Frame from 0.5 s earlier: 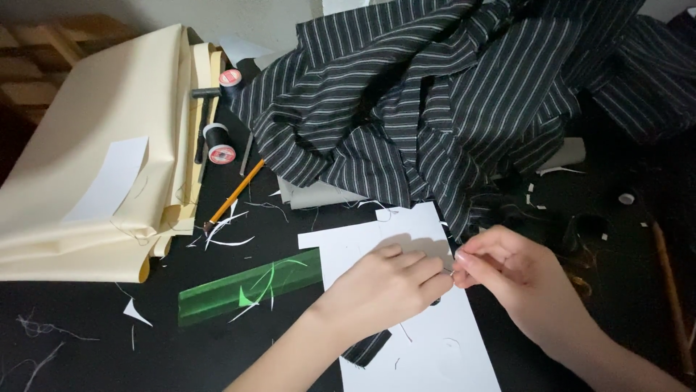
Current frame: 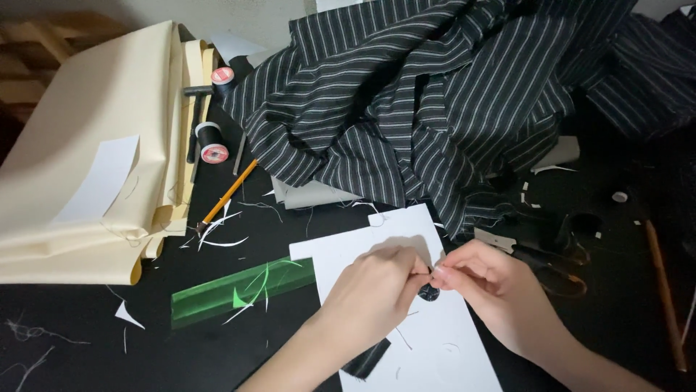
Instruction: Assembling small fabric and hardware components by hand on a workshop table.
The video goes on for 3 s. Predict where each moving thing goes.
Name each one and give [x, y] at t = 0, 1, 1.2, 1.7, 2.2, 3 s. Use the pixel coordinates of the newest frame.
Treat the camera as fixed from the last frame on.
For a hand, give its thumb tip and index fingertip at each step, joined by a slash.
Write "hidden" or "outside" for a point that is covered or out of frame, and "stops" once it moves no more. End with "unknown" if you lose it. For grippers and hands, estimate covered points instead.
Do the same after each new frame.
left hand: [422, 276]/[416, 278] [409, 268]/[415, 259] [408, 269]/[414, 260] [418, 274]/[424, 266] [416, 285]/[426, 270] [399, 275]/[416, 270]
right hand: [440, 277]/[436, 277] [437, 286]/[435, 288] [437, 283]/[436, 287] [435, 279]/[428, 267] [446, 266]/[441, 275] [459, 264]/[451, 268]

